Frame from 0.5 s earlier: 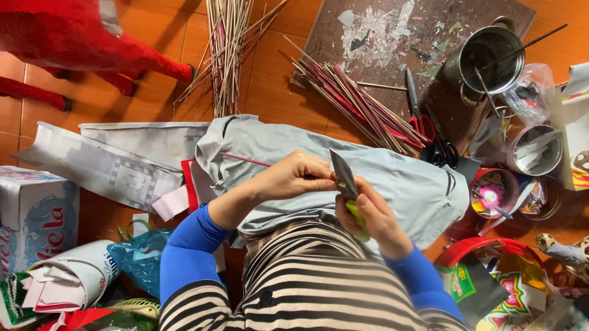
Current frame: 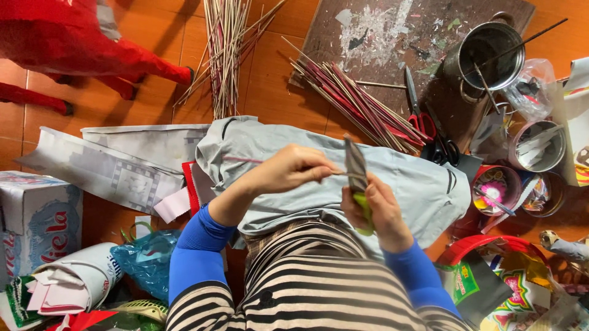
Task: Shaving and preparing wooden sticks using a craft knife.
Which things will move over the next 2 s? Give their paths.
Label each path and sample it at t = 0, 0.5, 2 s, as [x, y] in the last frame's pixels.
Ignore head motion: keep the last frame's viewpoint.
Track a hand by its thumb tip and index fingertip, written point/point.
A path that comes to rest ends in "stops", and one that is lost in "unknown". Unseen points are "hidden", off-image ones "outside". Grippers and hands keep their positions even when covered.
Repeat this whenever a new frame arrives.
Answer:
knife with green handle: [358, 184] [352, 178] [360, 161]
thin red-dyed wooden stick: [294, 167] [292, 168] [326, 154]
left hand: [329, 174]/[338, 171] [332, 170]/[338, 171] [318, 155]/[323, 159]
right hand: [370, 185]/[340, 173] [365, 177]/[336, 167] [367, 158]/[346, 144]

